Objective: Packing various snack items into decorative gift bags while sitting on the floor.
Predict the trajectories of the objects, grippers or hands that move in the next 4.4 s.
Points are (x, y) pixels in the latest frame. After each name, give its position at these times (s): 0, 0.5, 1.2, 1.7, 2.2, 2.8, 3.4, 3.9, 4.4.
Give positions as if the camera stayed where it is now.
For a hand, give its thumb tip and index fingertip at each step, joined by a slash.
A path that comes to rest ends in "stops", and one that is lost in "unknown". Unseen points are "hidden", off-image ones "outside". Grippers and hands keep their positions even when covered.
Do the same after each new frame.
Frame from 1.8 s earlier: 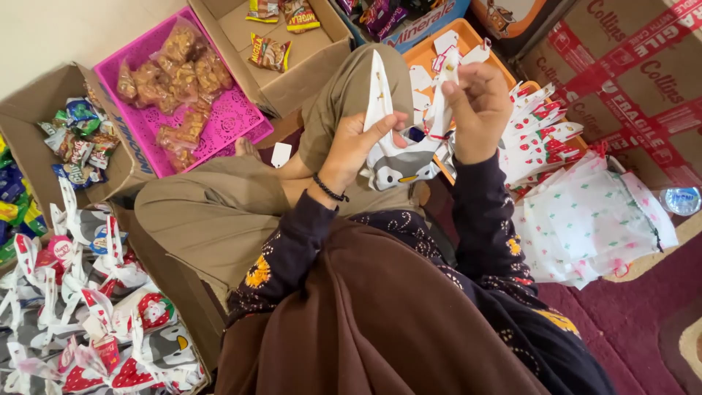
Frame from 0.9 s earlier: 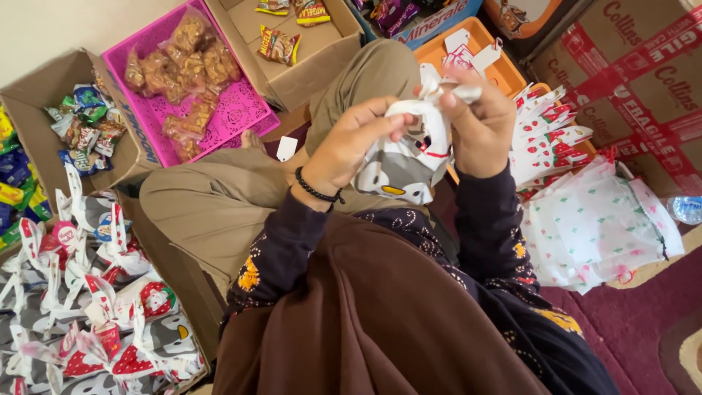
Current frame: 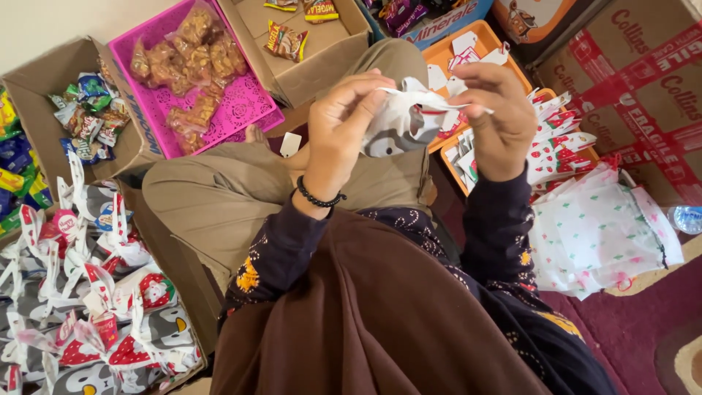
penguin-print gift bag: (399, 125) (387, 120) (265, 127) (93, 293) (82, 389) (94, 385) stops
strawberry-print gift bag: (537, 151) (537, 151) (537, 151) (537, 151) (537, 151) (537, 151) (537, 151) (500, 169) (515, 175)
left hand: (381, 98)/(391, 90) (311, 95)/(320, 91) (273, 156)/(210, 126) (84, 313)/(35, 352) outside (100, 347)/(65, 376) (217, 167)/(201, 161) (214, 169)/(197, 163) (213, 176)/(200, 174)
right hand: (464, 106)/(451, 101) (492, 94)/(474, 95) (382, 122)/(396, 94) (386, 122)/(394, 101) (389, 128)/(400, 109) (395, 123)/(400, 103) (388, 135)/(389, 115) (522, 156)/(532, 154) (509, 169)/(529, 159)

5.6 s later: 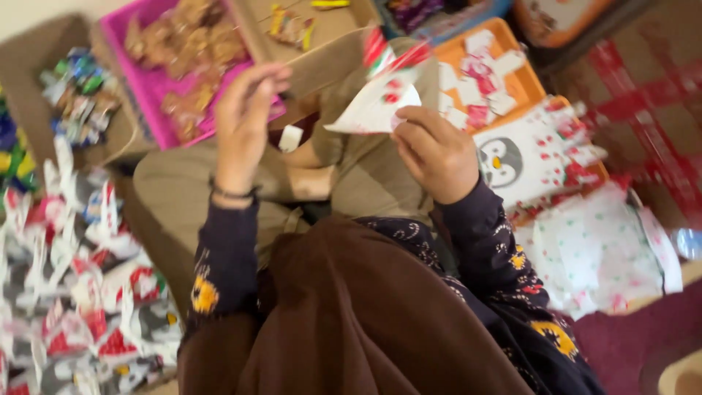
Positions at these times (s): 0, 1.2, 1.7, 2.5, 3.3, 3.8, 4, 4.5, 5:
strawberry-print gift bag: (380, 101) (247, 114) (185, 104) (91, 72) (91, 63) (41, 88) (48, 95) outside outside
clear packet of golden crackers: (200, 97) (200, 97) (200, 97) (200, 97) (200, 97) (198, 85) (202, 90) outside outside
left hand: (270, 86)/(278, 65) (267, 117)/(248, 95) (178, 93)/(185, 93) (135, 79)/(129, 73) (125, 96)/(119, 74) (53, 99)/(72, 93) (74, 105)/(65, 95) (38, 83)/outside (42, 86)/outside
right hand: (399, 134)/(398, 129) (277, 98)/(267, 73) (203, 96)/(196, 85) (122, 50)/(127, 51) (137, 6)/(146, 22) (211, 89)/(205, 84) (210, 100)/(207, 77) (107, 2)/outside outside

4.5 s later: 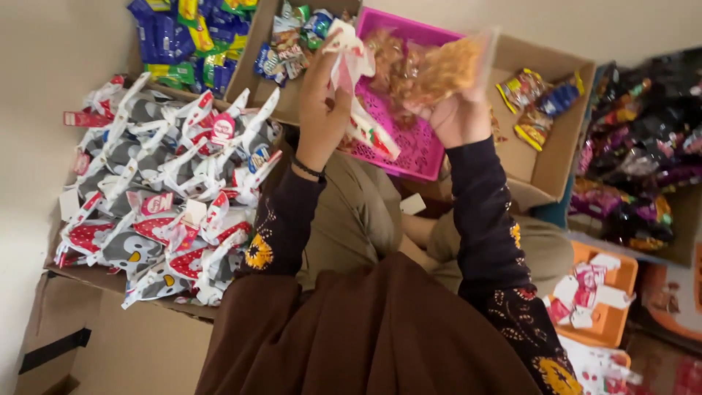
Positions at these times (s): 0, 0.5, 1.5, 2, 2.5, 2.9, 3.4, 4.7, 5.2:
strawberry-print gift bag: (353, 82) (394, 92) (388, 101) (434, 105) (438, 99) (440, 97) (452, 93) (406, 115) (419, 96)
clear packet of golden crackers: (448, 70) (522, 119) (467, 130) (499, 118) (486, 130) (459, 128) hidden (395, 127) (408, 101)
left hand: (339, 89)/(336, 49) (364, 116)/(377, 64) (444, 136)/(442, 102) (424, 131)/(441, 92) (432, 141)/(443, 93) (434, 145)/(447, 114) (432, 146)/(449, 84) (332, 107)/(332, 94) (344, 96)/(339, 93)
right hand: (454, 86)/(438, 53) (565, 156)/(492, 95) (500, 117)/(483, 107) (500, 111)/(487, 106) (505, 124)/(482, 112) (456, 136)/(458, 102) (452, 147)/(444, 134) (446, 88)/(441, 104) (472, 67)/(462, 73)

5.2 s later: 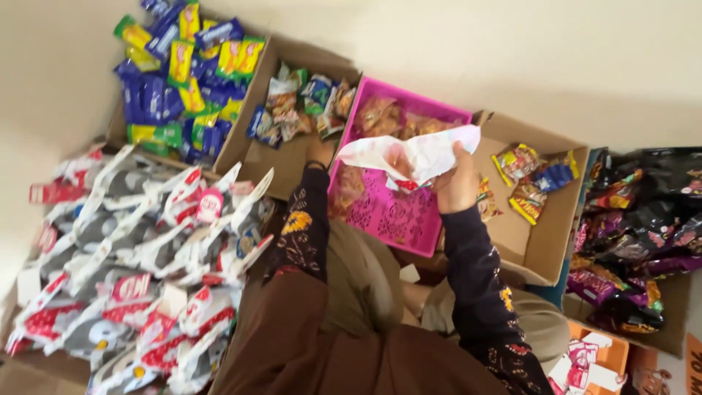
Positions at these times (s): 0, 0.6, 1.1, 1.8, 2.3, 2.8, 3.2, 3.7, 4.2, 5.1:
strawberry-print gift bag: (410, 157) (418, 153) (431, 188) (463, 242) (431, 236) (356, 245) (326, 237) (337, 219) (348, 193) (367, 190)
clear packet of golden crackers: (399, 161) (408, 158) (408, 194) hidden hidden hidden hidden hidden hidden hidden
small brown and green snack packet: (327, 125) (313, 136) (368, 183) (428, 273) (412, 282) (351, 278) (328, 270) (331, 212) (343, 187) (365, 184)
left hand: (334, 141)/(329, 137) (300, 125)/(296, 119) (361, 182)/(365, 163) (434, 274)/(434, 254) (414, 292)/(414, 265) (351, 281)/(349, 282) (314, 272)/(319, 255) (202, 125)/(200, 117) (217, 148)/(212, 147) (226, 158)/(224, 158)
right hand: (464, 137)/(453, 139) (479, 141)/(469, 136) (496, 182)/(476, 167) (483, 247)/(471, 248) (446, 230)/(438, 254) (371, 240)/(382, 266) (342, 238)/(351, 270) (373, 175)/(370, 186) (386, 152)/(377, 162) (416, 151)/(404, 164)

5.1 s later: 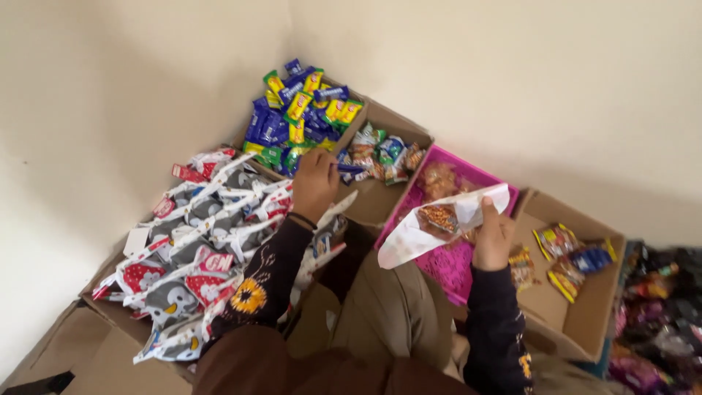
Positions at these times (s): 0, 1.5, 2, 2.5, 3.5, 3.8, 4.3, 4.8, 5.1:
strawberry-print gift bag: (439, 225) outside outside outside outside outside outside outside outside
small brown and green snack packet: (438, 218) outside outside outside hidden hidden hidden hidden hidden
blue snack bar: (348, 169) outside outside outside hidden hidden hidden hidden hidden
left hand: (335, 167)/(334, 167) outside outside outside/(605, 393) outside outside outside outside outside
right hand: (493, 197)/(478, 208) outside outside outside outside outside outside outside outside

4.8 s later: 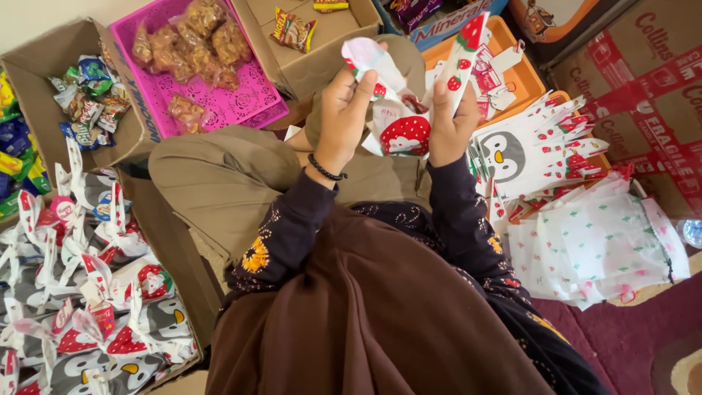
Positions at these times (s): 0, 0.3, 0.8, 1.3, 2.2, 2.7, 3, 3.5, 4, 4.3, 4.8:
strawberry-print gift bag: (403, 126) (412, 127) (411, 123) (404, 123) (392, 118) (382, 113) (374, 113) (373, 121) (358, 117) (326, 106) (334, 111)
white gift tag: hidden hidden hidden hidden (430, 117) (423, 123) (445, 100) (506, 49) (510, 55) (395, 67) (404, 99)
blue printed gift tag: hidden hidden hidden hidden hidden hidden (443, 115) (479, 79) (440, 100) hidden hidden
left hand: (374, 79)/(381, 57) (414, 136)/(404, 102) (377, 102)/(390, 116) (379, 99)/(382, 115) (366, 83)/(373, 104) (355, 73)/(363, 96) (339, 75)/(353, 90) (332, 94)/(349, 89) (314, 92)/(328, 84) (276, 87)/(293, 74) (285, 89)/(302, 82)
right hand: (443, 86)/(440, 79) (462, 77)/(448, 87) (455, 81)/(456, 76) (456, 80)/(460, 77) (428, 131)/(435, 109) (424, 133)/(433, 125) (460, 105)/(467, 94) (507, 68)/(505, 59) (486, 66)/(486, 71) (409, 63)/(414, 65) (401, 92)/(419, 87)

